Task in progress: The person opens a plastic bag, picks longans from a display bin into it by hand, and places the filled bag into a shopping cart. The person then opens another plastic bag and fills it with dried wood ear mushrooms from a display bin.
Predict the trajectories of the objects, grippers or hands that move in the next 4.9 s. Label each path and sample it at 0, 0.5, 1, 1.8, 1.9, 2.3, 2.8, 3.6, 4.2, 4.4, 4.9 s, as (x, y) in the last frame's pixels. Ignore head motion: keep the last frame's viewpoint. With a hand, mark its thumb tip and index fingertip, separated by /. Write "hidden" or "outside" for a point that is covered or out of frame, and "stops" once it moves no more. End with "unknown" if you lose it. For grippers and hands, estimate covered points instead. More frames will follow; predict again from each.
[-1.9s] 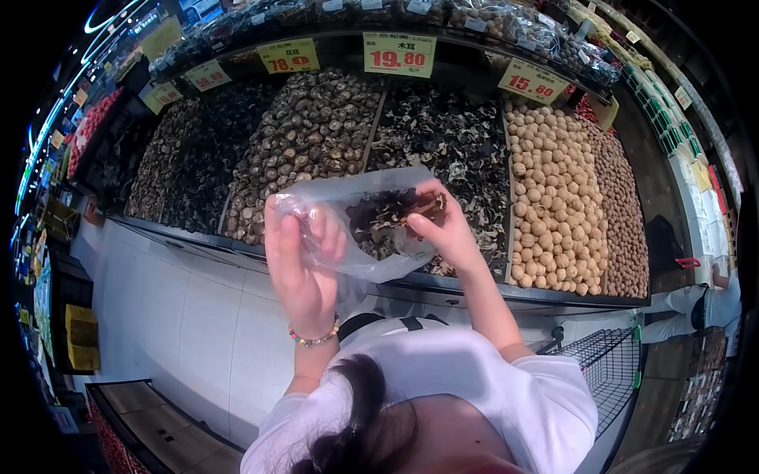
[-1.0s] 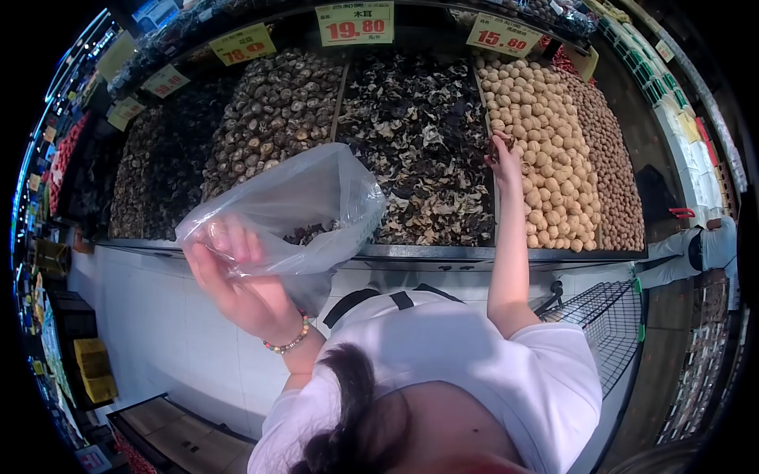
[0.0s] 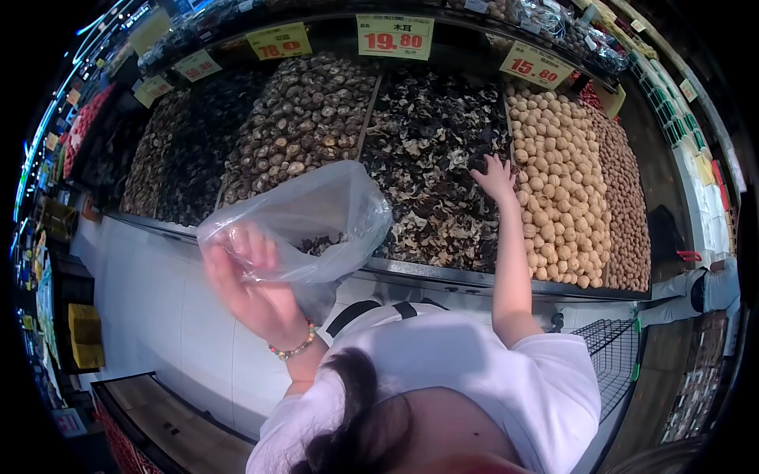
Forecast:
clear plastic bag: (306, 228) (355, 239) (345, 263) (376, 261) (376, 262) (376, 265) (375, 267) (356, 240) (330, 221) (314, 219) (316, 218)
handful of dried wood ear mushrooms: (318, 245) hidden hidden hidden hidden hidden hidden (396, 215) (485, 129) (483, 142) hidden
left hand: (214, 248)/(227, 243) (277, 256)/(293, 248) (283, 244)/(295, 243) (343, 208)/(348, 211) (345, 207)/(350, 208) (344, 208)/(351, 207) (342, 210)/(349, 207) (304, 205)/(310, 199) (262, 215)/(264, 207) (238, 220)/(240, 212) (234, 221)/(235, 213)
right hand: (472, 173)/(486, 156) (346, 257)/(329, 244) (335, 292)/(322, 273) (364, 262)/(348, 239) (363, 264)/(351, 243) (368, 272)/(369, 265) (371, 283)/(367, 278) (409, 190)/(400, 183) (502, 119)/(492, 115) (490, 129)/(485, 124) (476, 103)/(478, 102)

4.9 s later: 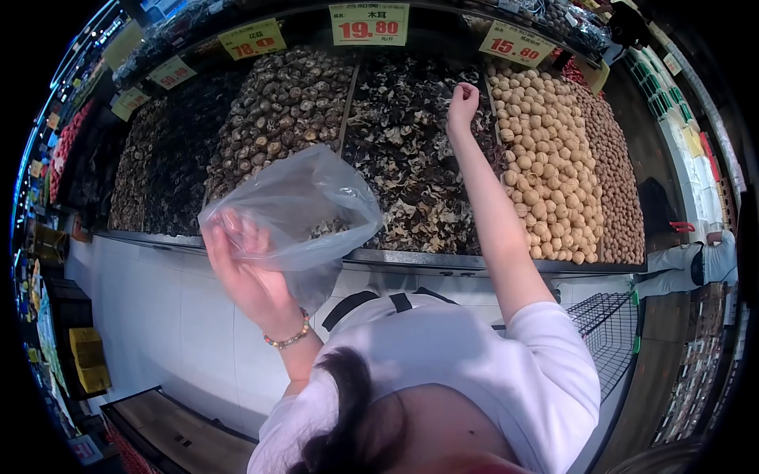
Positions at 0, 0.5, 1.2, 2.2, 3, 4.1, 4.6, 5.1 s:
clear plastic bag: (300, 217) (321, 210) (319, 215) (312, 246) (308, 253) (282, 252) (291, 237) (343, 264)
handful of dried wood ear mushrooms: hidden (351, 218) (351, 222) (319, 244) hidden (291, 261) (293, 246) hidden
left hand: (217, 229)/(217, 220) (229, 220)/(235, 212) (225, 240)/(231, 225) (262, 275)/(240, 223) (282, 245)/(275, 202) (223, 242)/(206, 213) (236, 246)/(225, 199) (330, 283)/(351, 227)
right hand: (457, 85)/(459, 84) (449, 94)/(453, 83) (503, 147)/(505, 147) (401, 203)/(380, 203) (316, 284)/(308, 267) (427, 132)/(433, 115) (395, 173)/(379, 164) (330, 284)/(323, 275)

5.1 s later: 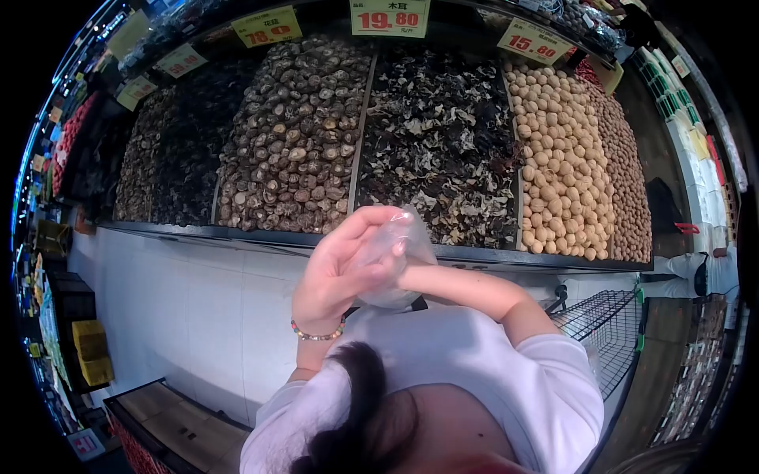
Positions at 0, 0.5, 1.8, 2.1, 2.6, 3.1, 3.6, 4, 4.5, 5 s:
clear plastic bag: (394, 255) (428, 254) (451, 208) (444, 207) (530, 245) (497, 276) (487, 285) (474, 274) (416, 232) (326, 234)
handful of dried wood ear mushrooms: hidden hidden hidden hidden hidden hidden hidden hidden (448, 229) (413, 87)
left hand: (382, 274)/(400, 216) (398, 257)/(403, 198) (393, 214)/(369, 159) (385, 217)/(359, 160) (507, 285)/(501, 199) (515, 283)/(508, 234) (511, 285)/(507, 240) (459, 277)/(455, 223) (367, 249)/(344, 181) (270, 260)/(245, 204)
right hand: (354, 276)/(347, 266) (384, 282)/(371, 257) (507, 145)/(515, 139) (520, 137)/(528, 127) (432, 269)/(417, 257) (406, 296)/(393, 285) (406, 305)/(391, 292) (407, 304)/(392, 284) (460, 248)/(441, 213) (409, 67)/(405, 74)

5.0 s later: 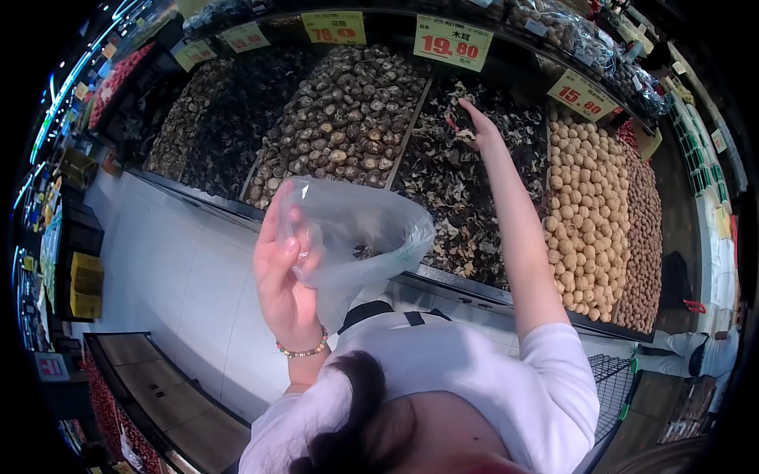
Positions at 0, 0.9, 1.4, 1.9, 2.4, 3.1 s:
clear plastic bag: (353, 235) (311, 213) (301, 211) (313, 237) (356, 354) (443, 419)
left hand: (297, 244)/(285, 188) (249, 220)/(246, 175) (244, 216)/(248, 171) (247, 247)/(278, 190) (310, 401)/(350, 338) (491, 462)/(516, 449)
right hand: (460, 98)/(455, 104) (457, 91)/(457, 95) (486, 94)/(497, 87) (465, 164)/(483, 146) (373, 327)/(361, 318) (436, 402)/(434, 389)

